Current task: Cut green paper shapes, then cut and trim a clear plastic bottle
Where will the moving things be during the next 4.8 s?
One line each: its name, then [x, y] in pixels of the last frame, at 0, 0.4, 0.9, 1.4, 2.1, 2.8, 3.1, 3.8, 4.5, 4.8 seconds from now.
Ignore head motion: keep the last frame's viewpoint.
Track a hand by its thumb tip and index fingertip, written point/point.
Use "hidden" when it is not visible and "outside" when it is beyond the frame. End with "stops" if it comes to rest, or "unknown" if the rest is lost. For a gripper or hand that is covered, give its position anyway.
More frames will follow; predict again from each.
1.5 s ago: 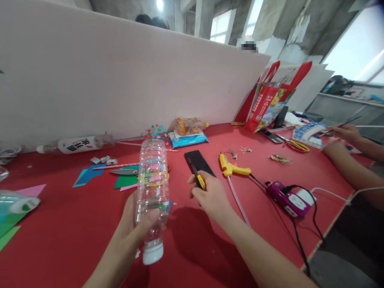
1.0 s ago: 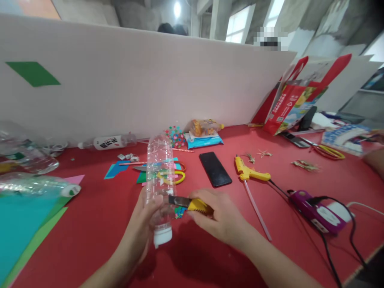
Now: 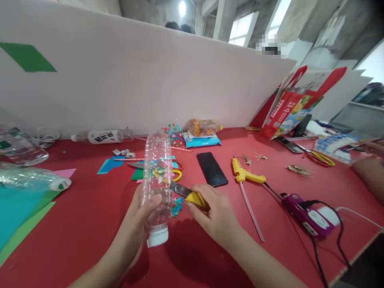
clear plastic bottle with white cap, no label: [158, 184] [155, 183] [165, 187] [172, 196] [172, 196] [172, 198] [172, 199] [151, 174] [145, 181] [149, 183]
yellow and black utility knife: [194, 198] [189, 206] [203, 200] [198, 204] [197, 201] [199, 200] [200, 200] [216, 187] [200, 189] [208, 195]
left hand: [162, 190]/[159, 184] [163, 192]/[156, 182] [172, 196]/[166, 184] [181, 208]/[176, 191] [179, 206]/[173, 189] [179, 206]/[173, 191] [179, 206]/[173, 193] [159, 185]/[152, 178] [146, 192]/[147, 185] [150, 196]/[150, 191]
right hand: [188, 202]/[187, 196] [185, 211]/[182, 204] [185, 205]/[191, 207] [187, 210]/[194, 214] [185, 209]/[191, 211] [185, 209]/[192, 213] [187, 211]/[193, 213] [204, 185]/[206, 190] [201, 195]/[196, 187] [188, 205]/[188, 210]

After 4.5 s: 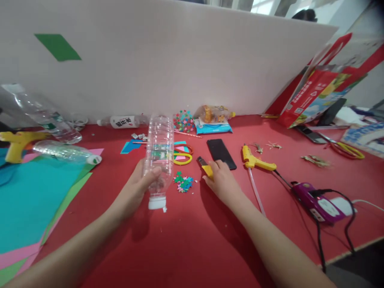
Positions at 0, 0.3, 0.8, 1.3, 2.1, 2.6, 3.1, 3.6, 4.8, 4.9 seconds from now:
clear plastic bottle with white cap, no label: [160, 158] [163, 159] [140, 168] [135, 165] [143, 170] [143, 159] [144, 165] [165, 165] [147, 153] [145, 152]
yellow and black utility knife: [208, 170] [215, 177] [215, 177] [215, 177] [215, 177] [215, 177] [215, 177] [215, 177] [207, 169] [210, 171]
small white scrap: [164, 210] [164, 210] [164, 210] [164, 210] [164, 210] outside hidden hidden hidden hidden
left hand: [160, 167]/[161, 163] [165, 169]/[164, 167] [142, 181]/[145, 174] [134, 182]/[141, 174] [144, 178]/[148, 177] [144, 173]/[150, 168] [146, 173]/[150, 173] [167, 182]/[168, 170] [147, 166]/[146, 159] [145, 165]/[145, 158]
right hand: [208, 176]/[204, 169] [197, 184]/[196, 187] [190, 209]/[182, 213] [145, 254]/[137, 268] [160, 220]/[161, 233] outside [161, 264]/[143, 233] [189, 176]/[186, 179] [202, 176]/[204, 175] [208, 174]/[209, 168]

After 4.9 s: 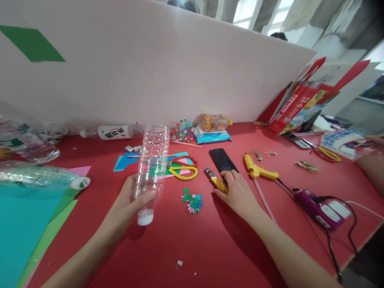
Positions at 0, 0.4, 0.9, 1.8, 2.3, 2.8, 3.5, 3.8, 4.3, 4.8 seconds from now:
clear plastic bottle with white cap, no label: [151, 170] [139, 173] [153, 181] hidden hidden [150, 171] [159, 179] [178, 167] [177, 151] [176, 159]
yellow and black utility knife: [220, 185] [210, 211] [222, 187] [225, 190] [225, 190] [225, 190] [224, 188] [222, 177] [219, 169] [213, 172]
left hand: [155, 188]/[150, 177] [143, 193]/[139, 181] [158, 195]/[152, 188] unknown
right hand: [218, 188]/[218, 181] [217, 212]/[203, 214] [219, 191]/[216, 189] [193, 189]/[195, 194] [193, 239]/[178, 237] [174, 257]/[183, 274] [220, 189]/[212, 190] [225, 183]/[218, 177] [218, 172]/[211, 173] [214, 174]/[209, 176]

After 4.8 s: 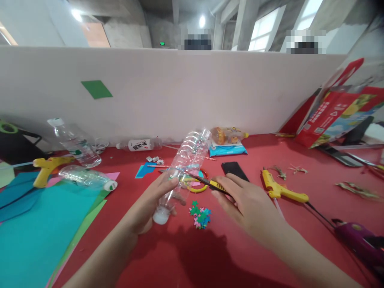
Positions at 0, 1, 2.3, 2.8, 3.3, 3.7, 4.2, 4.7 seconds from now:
clear plastic bottle with white cap, no label: [183, 170] [188, 167] [173, 165] [177, 167] [176, 165] [178, 163] [178, 160] [181, 160]
yellow and black utility knife: [214, 186] [214, 188] [202, 181] [202, 189] [203, 187] [202, 188] [203, 185] [209, 189]
left hand: [180, 177]/[182, 174] [192, 186]/[179, 172] [175, 171]/[171, 164] [177, 175]/[176, 168] [179, 179]/[176, 168] [181, 182]/[174, 168] [179, 181]/[167, 167] [182, 182]/[169, 165]
right hand: [216, 188]/[213, 189] [219, 191]/[218, 195] [204, 186]/[201, 181] [206, 190]/[198, 185] [207, 189]/[202, 181] [205, 191]/[203, 189] [205, 189]/[204, 186] [210, 193]/[207, 192]

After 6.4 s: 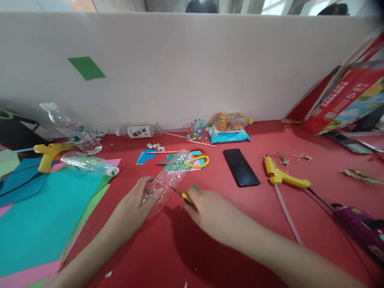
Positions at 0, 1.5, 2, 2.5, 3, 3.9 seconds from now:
yellow and black utility knife: [187, 198] [183, 193] [182, 193] [184, 195] [195, 200] [186, 193]
left hand: [159, 191]/[154, 187] [167, 197]/[158, 190] [167, 197]/[157, 191] [164, 196]/[156, 190] stops
right hand: [189, 208]/[189, 212] [195, 199]/[187, 201] [201, 200]/[189, 202] [187, 200]/[187, 199] [195, 202]/[196, 207] [188, 197]/[188, 196]

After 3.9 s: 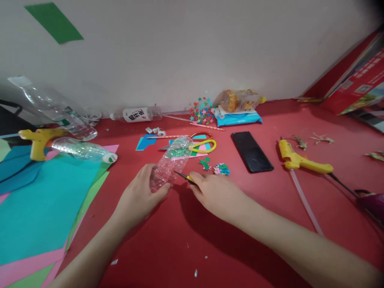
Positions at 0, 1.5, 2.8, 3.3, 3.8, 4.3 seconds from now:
yellow and black utility knife: [191, 180] [186, 180] [185, 180] [183, 178] stops
left hand: [167, 181]/[159, 171] [168, 180]/[154, 173] [162, 174]/[157, 175] [166, 180]/[155, 166] [164, 179]/[155, 168] [166, 178]/[154, 161]
right hand: [194, 184]/[193, 183] [192, 184]/[191, 187] [199, 186]/[193, 187] [191, 183]/[190, 187] [186, 183]/[187, 184] [197, 182]/[189, 183]

